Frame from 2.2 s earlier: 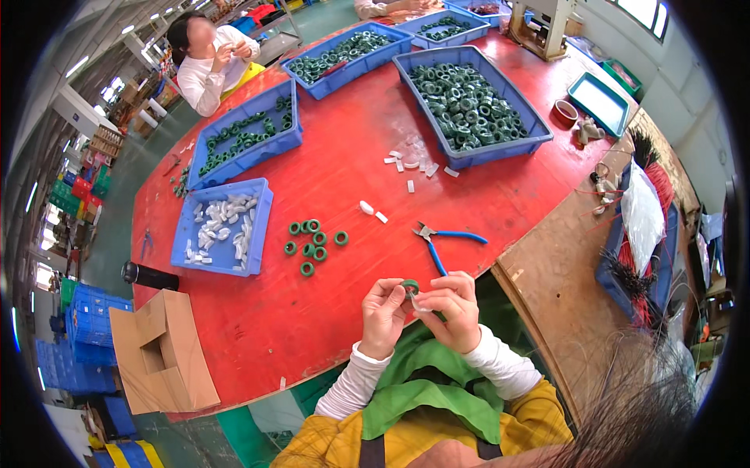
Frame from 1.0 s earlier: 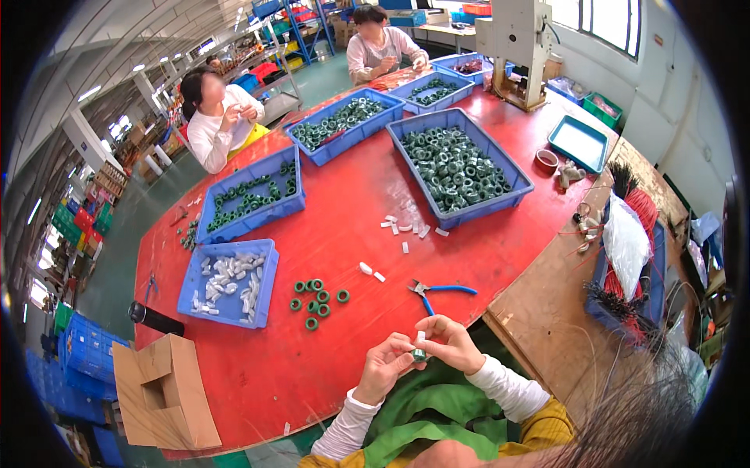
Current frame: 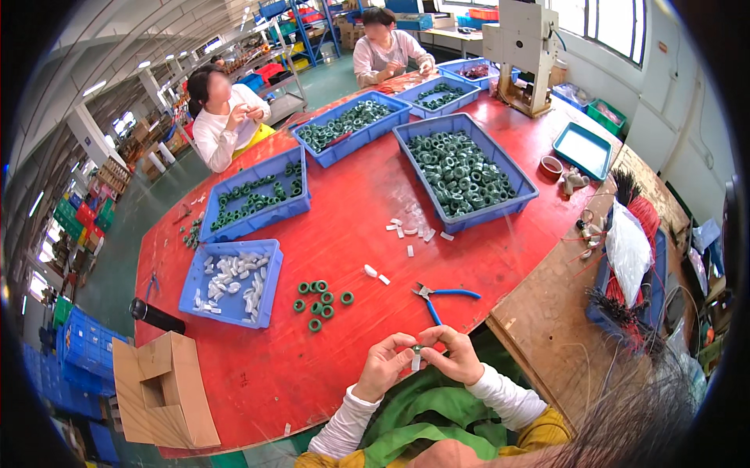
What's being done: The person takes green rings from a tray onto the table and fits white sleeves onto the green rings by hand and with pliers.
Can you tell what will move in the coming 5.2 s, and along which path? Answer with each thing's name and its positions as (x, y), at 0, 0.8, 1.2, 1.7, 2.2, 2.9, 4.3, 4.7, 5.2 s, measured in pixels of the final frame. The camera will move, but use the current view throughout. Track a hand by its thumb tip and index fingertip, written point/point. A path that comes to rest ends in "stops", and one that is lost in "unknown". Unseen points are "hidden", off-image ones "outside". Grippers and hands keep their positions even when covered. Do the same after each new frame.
white sleeve strip: (416, 362) (412, 357) (421, 361) (420, 367) (427, 372) (437, 343) (421, 363) (422, 363) (434, 352)
right hand: (424, 352)/(426, 335) (425, 360)/(424, 343) (425, 364)/(427, 356) (429, 367)/(427, 361) (428, 370)/(431, 364) (439, 342)/(443, 336) (433, 360)/(437, 353) (424, 369)/(429, 355) (432, 356)/(441, 350)

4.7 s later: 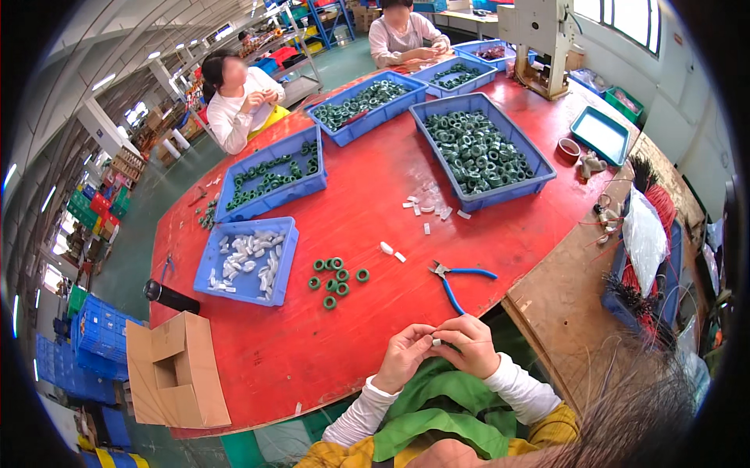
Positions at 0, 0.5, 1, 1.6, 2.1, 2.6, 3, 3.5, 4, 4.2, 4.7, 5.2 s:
white sleeve strip: (436, 343) (449, 332) (447, 356) (447, 344) (455, 347) (471, 311) (452, 324) (445, 334) (442, 349) (440, 348) (443, 348) (446, 358)
right hand: (438, 349)/(444, 334) (447, 335)/(456, 329) (450, 360)/(454, 351) (459, 366)/(458, 362) (459, 361)/(467, 353) (466, 318)/(473, 310) (448, 330)/(455, 326) (451, 330)/(443, 323) (451, 339)/(447, 331) (452, 339)/(451, 326) (449, 348)/(450, 344) (448, 356)/(452, 351)

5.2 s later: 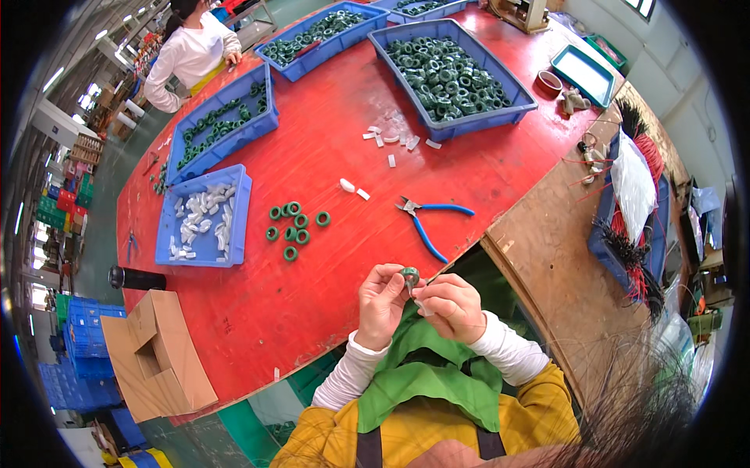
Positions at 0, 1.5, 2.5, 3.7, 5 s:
white sleeve strip: (423, 310) (413, 277) (412, 290) (437, 253) (417, 255)
left hand: (400, 276)/(401, 270) (407, 289)/(415, 282) (402, 280)/(410, 271) (405, 284)/(408, 277) (397, 289)/(405, 284)
right hand: (425, 306)/(428, 302) (419, 275)/(417, 271) (420, 294)/(428, 282) (435, 259)/(439, 253) (418, 254)/(419, 253)

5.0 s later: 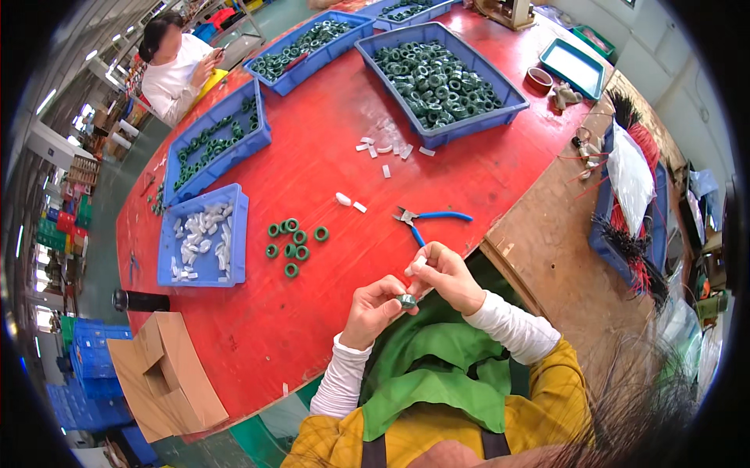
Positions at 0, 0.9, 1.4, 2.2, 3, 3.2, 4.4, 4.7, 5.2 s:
green ring: (407, 302) (390, 282) (360, 287) (324, 269) (339, 265) (343, 266) (359, 261) (367, 265) (373, 268)
white sleeve strip: (417, 264) (420, 267) (391, 292) (352, 262) (365, 261) (369, 258) (406, 211) stops
blue-handled pliers: (422, 222) (422, 222) (422, 222) (421, 225) (378, 293) (377, 289) (421, 231) stops
left hand: (399, 300)/(407, 295) (390, 290)/(394, 278) (361, 295)/(364, 283) (324, 277)/(326, 265) (338, 272)/(342, 264) (341, 272)/(346, 264) (359, 268)/(361, 254) (372, 274)/(370, 264) (376, 279)/(374, 270)
right hand: (419, 264)/(419, 262) (421, 268)/(423, 263) (390, 299)/(391, 288) (431, 261)/(437, 209) (395, 299)/(377, 302) (393, 290)/(376, 298) (424, 252)/(427, 225) (383, 272)/(389, 257) (387, 265)/(387, 263)

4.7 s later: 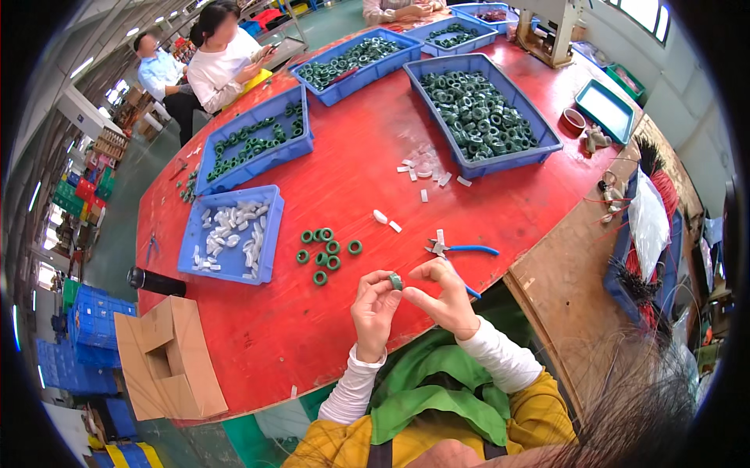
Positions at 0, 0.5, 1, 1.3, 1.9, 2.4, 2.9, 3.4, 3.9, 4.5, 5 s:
green ring: (396, 282) (401, 286) (407, 296) (402, 297) (418, 280) (485, 162) hidden hidden hidden hidden hidden
white sleeve strip: (441, 236) (441, 236) (441, 236) (441, 236) (441, 236) (441, 236) (441, 236) (447, 230) (450, 229) (441, 245) (435, 257)
left hand: (400, 291)/(399, 282) (402, 296)/(402, 287) (410, 302)/(406, 287) (405, 302)/(402, 290) (399, 278)/(418, 281) (385, 267)/(397, 268) (448, 294)/(450, 284) (463, 297)/(467, 281) (461, 295)/(464, 281) (405, 258)/(430, 261) (418, 263)/(425, 273)
right hand: (411, 290)/(419, 277) (415, 285)/(415, 282) (422, 291)/(412, 293) (413, 310)/(407, 299) (423, 297)/(427, 283) (482, 161)/(484, 155) (442, 240)/(436, 229) (449, 229)/(451, 226) (457, 222)/(455, 219) (452, 238)/(451, 233) (444, 256)/(443, 250)

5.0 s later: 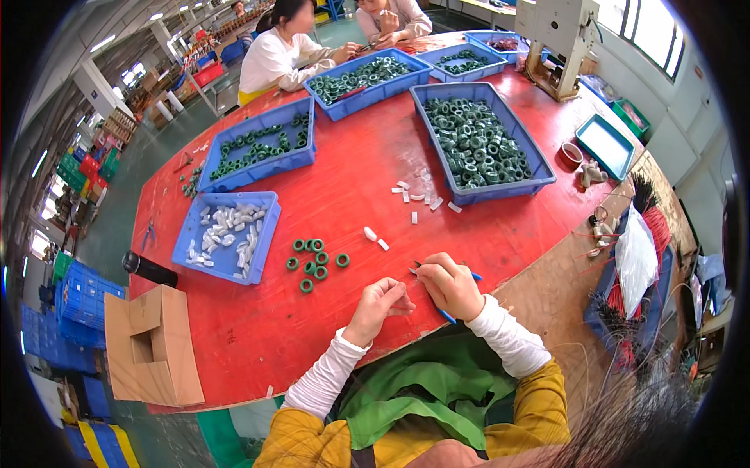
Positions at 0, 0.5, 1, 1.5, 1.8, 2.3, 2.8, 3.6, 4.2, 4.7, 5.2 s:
white sleeve strip: (416, 277) (413, 284) (395, 302) hidden hidden hidden hidden hidden hidden hidden hidden
green ring: (342, 260) (342, 260) (342, 260) (342, 260) (342, 260) (342, 260) (342, 260) (370, 286) (390, 293) (401, 308) (399, 320)
left hand: (402, 281)/(408, 292) (393, 291)/(395, 301) (391, 301)/(391, 310) (379, 331)/(377, 327) (379, 332)/(373, 328) (385, 328)/(379, 325) (339, 269)/(335, 265) (363, 280)/(370, 276) (393, 293)/(399, 277) (404, 313)/(412, 296) (404, 327)/(412, 309)
right hand: (427, 277)/(426, 271) (425, 275)/(428, 270) (405, 304)/(412, 299) (395, 332)/(381, 295) (386, 342)/(373, 312) (388, 333)/(387, 332) (416, 298)/(415, 303) (408, 294)/(410, 300) (419, 293)/(427, 292) (418, 316)/(423, 310) (419, 326)/(421, 319)

